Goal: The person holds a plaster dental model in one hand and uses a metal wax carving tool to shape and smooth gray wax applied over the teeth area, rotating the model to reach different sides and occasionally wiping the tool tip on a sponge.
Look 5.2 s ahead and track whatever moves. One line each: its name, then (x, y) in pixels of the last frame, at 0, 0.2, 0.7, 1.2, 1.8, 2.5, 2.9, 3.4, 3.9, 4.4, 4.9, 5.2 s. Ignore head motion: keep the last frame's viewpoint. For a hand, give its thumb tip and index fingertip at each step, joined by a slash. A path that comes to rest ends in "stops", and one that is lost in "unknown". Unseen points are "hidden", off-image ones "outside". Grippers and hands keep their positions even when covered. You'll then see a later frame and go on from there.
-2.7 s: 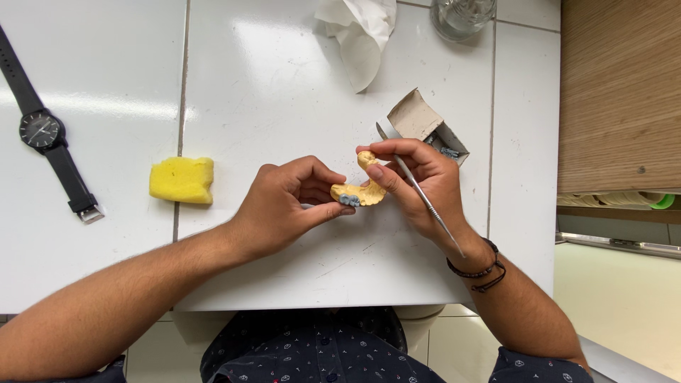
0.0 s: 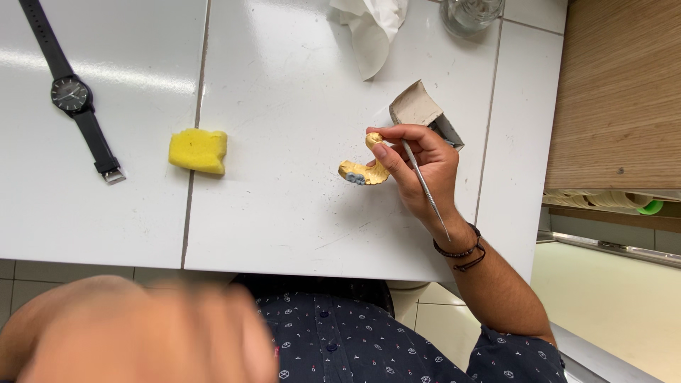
yellow plaster dental model with gray wax: (371, 173) (371, 172) (372, 172) (370, 162) (335, 146) (332, 160) (334, 163) (335, 163) (329, 170) (326, 175) stops
metal wax carving tool: (424, 186) (423, 185) (425, 189) (425, 176) (444, 175) (424, 201) (413, 210) (409, 212) (451, 178) (399, 208) stops
left hand: outside/(208, 371) (305, 136)/(307, 135) (342, 183)/(355, 156) (346, 173)/(358, 146) (327, 138)/(344, 105) (351, 171)/(356, 147) (350, 176)/(356, 150) (350, 175)/(358, 150) (350, 182)/(359, 169) (344, 193)/(352, 179) stops
right hand: (379, 145)/(381, 132) (378, 147)/(380, 133) (382, 148)/(385, 133) (383, 149)/(390, 129) (426, 144)/(388, 138) (371, 173)/(380, 166) (360, 173)/(371, 172) (358, 175)/(368, 172) (393, 150)/(404, 149) (349, 182)/(359, 176) stops

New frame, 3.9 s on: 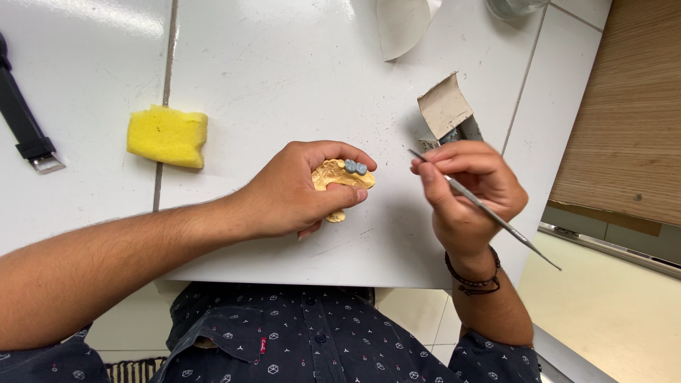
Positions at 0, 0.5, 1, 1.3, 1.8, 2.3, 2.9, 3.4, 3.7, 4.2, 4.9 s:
metal wax carving tool: (484, 209) (421, 237) (420, 236) (417, 235) (418, 233) (416, 233) (418, 236) (463, 207) (430, 243) (420, 243) (419, 242)
left hand: (361, 197)/(370, 177) (353, 209)/(360, 187) (356, 208)/(361, 187) (352, 209)/(358, 186) (354, 209)/(358, 188) (353, 209)/(357, 188) (352, 214)/(358, 188) (364, 205)/(367, 178) (357, 204)/(363, 181) (349, 208)/(359, 189) (349, 209)/(359, 193)
right hand: (416, 164)/(431, 166) (360, 196)/(375, 193) (358, 195)/(375, 194) (357, 196)/(373, 195) (358, 196)/(375, 195) (357, 197)/(374, 194) (364, 189)/(380, 189) (419, 160)/(432, 162) (372, 202)/(390, 201) (362, 209)/(376, 205) (363, 205)/(378, 203)

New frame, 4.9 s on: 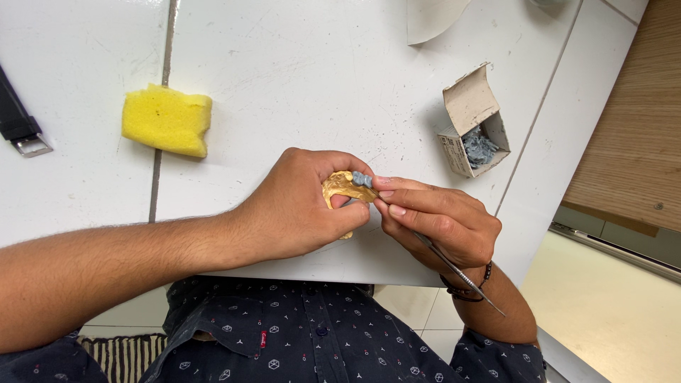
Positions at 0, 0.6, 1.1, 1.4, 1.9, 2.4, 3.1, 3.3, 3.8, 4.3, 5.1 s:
yellow plaster dental model with gray wax: (340, 184) (341, 187) (341, 188) (343, 188) (344, 184) (349, 173) (337, 157) (340, 153) (340, 144) (354, 162) (363, 162)
metal wax carving tool: (435, 250) (436, 253) (446, 249) (475, 250) (528, 226) (469, 228) (478, 208) (466, 211) (430, 249) (438, 247) (431, 230)
left hand: (361, 209)/(372, 191) (360, 212)/(370, 191) (360, 213)/(370, 192) (368, 214)/(380, 186) (369, 211)/(386, 186) (372, 212)/(360, 173) (365, 214)/(368, 146) (365, 210)/(371, 138) (348, 157)/(364, 143) (356, 144)/(381, 144) (363, 153)/(391, 131)
right hand: (376, 206)/(394, 206) (375, 208)/(396, 208) (375, 208)/(396, 210) (419, 194)/(434, 194) (493, 177)/(440, 166) (404, 189)/(410, 183) (419, 176)/(432, 164) (414, 170)/(419, 158) (378, 218)/(375, 210) (363, 210)/(380, 211) (357, 202)/(371, 206)

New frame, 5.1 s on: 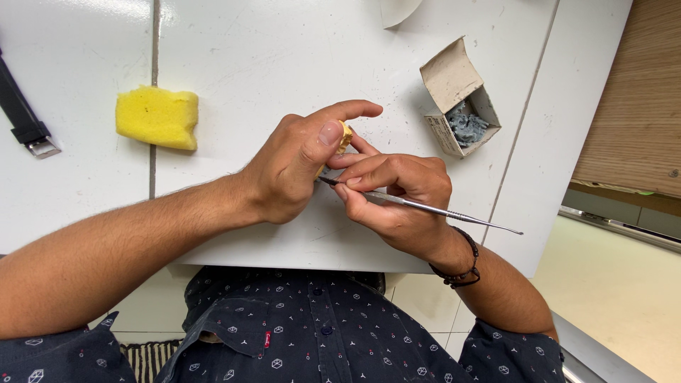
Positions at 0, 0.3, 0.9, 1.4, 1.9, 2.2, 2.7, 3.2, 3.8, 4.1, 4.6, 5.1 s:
metal wax carving tool: (420, 206) (419, 205) (418, 208) (421, 205) (422, 204) (419, 207) (419, 213) (418, 212) (502, 179) (515, 160) (451, 169) (425, 203)
left hand: (335, 125)/(374, 110) (335, 120)/(373, 111) (321, 106)/(368, 111) (327, 111)/(367, 115) (327, 112)/(367, 115) (327, 111)/(366, 116) (316, 90)/(370, 115) (316, 99)/(366, 115) (309, 76)/(352, 158) (316, 82)/(367, 170) (322, 76)/(349, 150) (330, 87)/(338, 143)
right hand: (344, 183)/(357, 186) (343, 183)/(357, 187) (343, 181)/(355, 184) (344, 179)/(357, 182) (343, 178)/(358, 182) (341, 179)/(355, 183) (341, 178)/(355, 182) (340, 182)/(352, 184) (423, 136)/(433, 131) (454, 123)/(423, 106) (430, 146)/(398, 148) (356, 173)/(369, 175)

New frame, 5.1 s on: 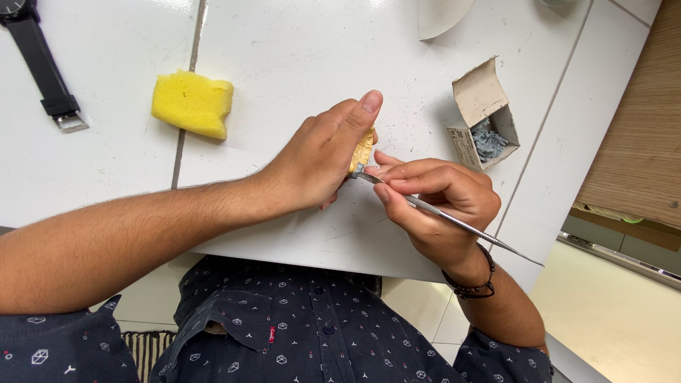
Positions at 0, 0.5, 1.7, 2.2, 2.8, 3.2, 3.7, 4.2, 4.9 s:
left hand: (370, 97)/(363, 150) (370, 96)/(362, 150) (374, 98)/(361, 145) (376, 100)/(357, 145) (377, 103)/(355, 145) (376, 102)/(356, 145) (371, 100)/(362, 145) (381, 109)/(353, 148) (372, 102)/(363, 147)

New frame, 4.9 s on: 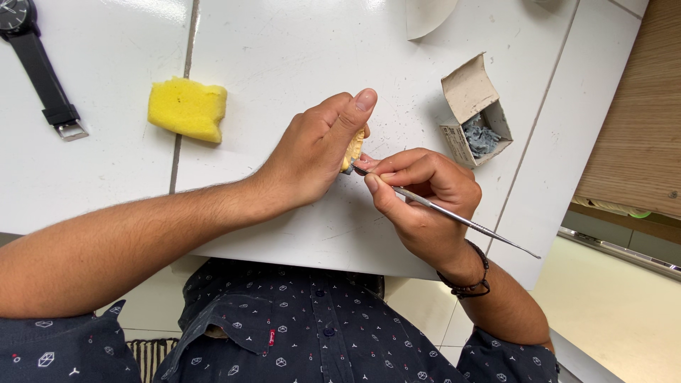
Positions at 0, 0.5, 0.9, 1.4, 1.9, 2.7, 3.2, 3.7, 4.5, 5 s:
yellow plaster dental model with gray wax: (354, 148) (353, 148) (354, 150) (355, 148) (363, 174) (357, 157) (355, 163) (354, 164) (364, 140) (379, 187)
metal wax carving tool: (445, 212) (445, 212) (444, 213) (445, 214) (511, 206) (461, 217) (452, 217) (454, 215) (512, 171) (454, 201)
left hand: (362, 98)/(356, 145) (366, 99)/(354, 144) (367, 102)/(353, 146) (357, 97)/(358, 145) (366, 91)/(388, 182) (389, 117)/(379, 147) (390, 122)/(376, 147) (389, 123)/(375, 146) (351, 80)/(378, 142) (382, 118)/(375, 189)
right hand: (373, 177)/(390, 184) (370, 178)/(387, 187) (371, 179)/(386, 188) (372, 178)/(389, 185) (451, 156)/(466, 166) (388, 183)/(406, 190) (374, 182)/(389, 191) (376, 179)/(391, 190) (462, 131)/(469, 132) (387, 158)/(386, 136)

